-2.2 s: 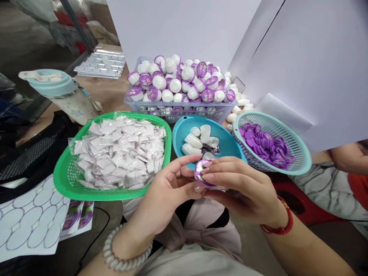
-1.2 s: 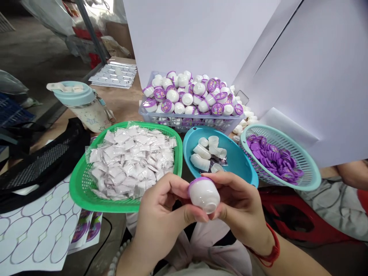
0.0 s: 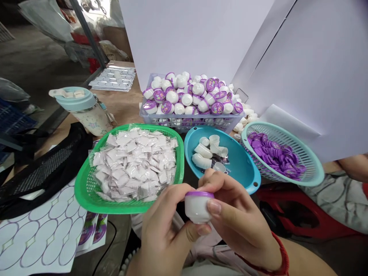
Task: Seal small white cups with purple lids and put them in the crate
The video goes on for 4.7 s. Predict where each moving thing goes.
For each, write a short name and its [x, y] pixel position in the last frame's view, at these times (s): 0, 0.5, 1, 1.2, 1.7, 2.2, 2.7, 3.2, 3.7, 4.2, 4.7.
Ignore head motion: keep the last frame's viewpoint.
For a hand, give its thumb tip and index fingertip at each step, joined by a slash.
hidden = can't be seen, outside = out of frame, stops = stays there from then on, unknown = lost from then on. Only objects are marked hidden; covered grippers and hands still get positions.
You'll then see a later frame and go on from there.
white cup with purple lid: [199, 207] [199, 199] [209, 192] [224, 152] [224, 89] hidden hidden hidden hidden hidden hidden
left hand: [213, 220]/[201, 195] [205, 220]/[193, 191] [193, 208]/[183, 182] [164, 188]/[158, 175] [131, 182]/[137, 175] [134, 185]/[139, 178] [135, 184]/[140, 177] [136, 185]/[140, 178] [137, 185]/[140, 178] [135, 183]/[139, 180] [131, 188]/[143, 185]
right hand: [208, 205]/[208, 198] [213, 258]/[203, 185] [209, 210]/[208, 180] [222, 158]/[220, 140] [223, 93]/[225, 81] [195, 103]/[195, 98] [193, 105]/[193, 92] [188, 100]/[189, 86] [187, 102]/[189, 87] [195, 111]/[201, 87] [222, 162]/[211, 155]

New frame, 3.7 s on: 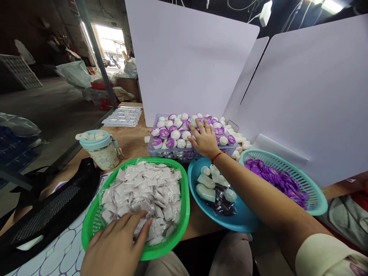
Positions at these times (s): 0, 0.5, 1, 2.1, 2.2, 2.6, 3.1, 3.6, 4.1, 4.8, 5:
small white cup: hidden hidden hidden [209, 213] [206, 215] [187, 208] [178, 207] [201, 211] [204, 220] [212, 215] [215, 216]
white sachet: hidden hidden [146, 217] [209, 213] [206, 216] [188, 208] [179, 208] hidden hidden hidden hidden
small dark sachet: hidden hidden hidden hidden hidden hidden hidden hidden [204, 217] [211, 212] [214, 212]
left hand: [144, 223]/[146, 215] [142, 221]/[145, 217] [137, 228]/[149, 223] [211, 224]/[206, 227] [214, 222]/[205, 224] [199, 208]/[180, 196] [186, 206]/[184, 189] [214, 223]/[207, 195] [211, 217]/[205, 205] [225, 211]/[213, 202] [229, 213]/[217, 204]
right hand: [189, 137]/[189, 126] [197, 145]/[200, 127] [226, 192]/[215, 185] [207, 216]/[201, 207] [207, 215]/[203, 213] [223, 200]/[215, 192] unknown

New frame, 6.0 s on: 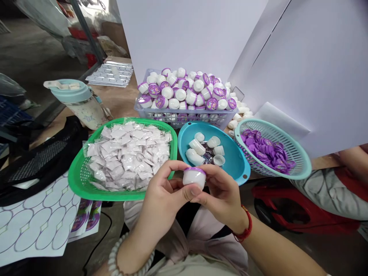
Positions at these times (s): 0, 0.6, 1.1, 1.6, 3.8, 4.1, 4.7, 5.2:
small white cup: [194, 180] [198, 183] [190, 176] [182, 170] hidden hidden hidden hidden
purple lid: [195, 170] [196, 171] [188, 165] [181, 160] hidden hidden hidden hidden
right hand: [190, 199]/[194, 173] [213, 176]/[198, 172] unknown

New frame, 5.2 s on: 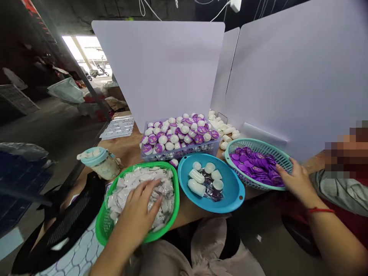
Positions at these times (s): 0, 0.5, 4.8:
left hand: [157, 194]/[160, 182] [181, 169]/[178, 165] [147, 197]/[146, 199]
right hand: [278, 164]/[288, 157] [279, 171]/[286, 162] [207, 181]/[202, 184]

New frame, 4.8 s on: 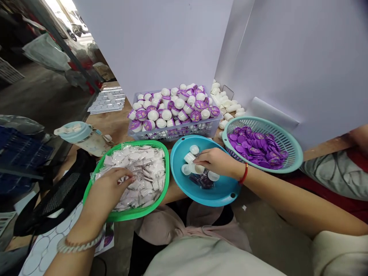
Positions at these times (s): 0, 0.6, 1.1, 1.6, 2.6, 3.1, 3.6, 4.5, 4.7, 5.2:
white sachet: [130, 176] [178, 172] [178, 162] [169, 151] [178, 151] [186, 151] [180, 150] hidden hidden hidden
short stack of white cups: [198, 167] [204, 166] [189, 166] [202, 165] [186, 159] hidden hidden hidden hidden hidden
long stack of white cups: hidden hidden hidden [191, 161] [191, 161] [191, 161] [190, 163] [188, 168] [182, 171] [183, 183]
left hand: [134, 176]/[133, 178] [181, 165]/[174, 170] [173, 155]/[174, 164] [166, 138]/[167, 149] [173, 140]/[176, 149] [183, 142]/[182, 149] [179, 140]/[171, 147] [196, 170]/[191, 182] [190, 174]/[188, 182] [188, 172]/[194, 185]
right hand: [199, 162]/[194, 166] [209, 158]/[209, 160] [195, 159]/[199, 161] [209, 160]/[204, 168] [186, 177]/[180, 154] [210, 155]/[200, 144] [197, 168]/[186, 158] [196, 150]/[194, 155] [197, 150]/[191, 146] [198, 154]/[195, 155]

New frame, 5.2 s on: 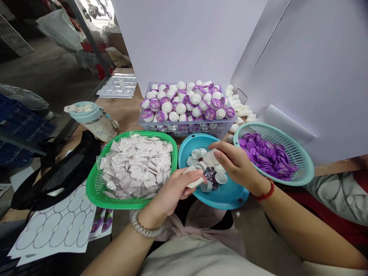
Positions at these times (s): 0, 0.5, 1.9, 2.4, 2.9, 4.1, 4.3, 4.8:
white sachet: hidden hidden hidden hidden hidden [195, 160] [202, 167] [183, 172]
long stack of white cups: [194, 180] [194, 165] [208, 164] [206, 162] hidden hidden hidden hidden
small white cup: hidden hidden hidden hidden hidden [207, 168] [207, 169] [182, 173]
left hand: [204, 170]/[206, 184] [206, 162]/[194, 170] [213, 169]/[208, 158] [204, 149]/[213, 167] [199, 170]/[197, 169] [200, 163]/[204, 149] [211, 168]/[211, 162] [189, 167]/[183, 157]
right hand: [215, 152]/[209, 154] [203, 163]/[193, 149] [222, 162]/[229, 158] [226, 162]/[229, 154] [220, 158]/[224, 156] [207, 176]/[205, 160] [204, 177]/[209, 160] [219, 184]/[216, 183]

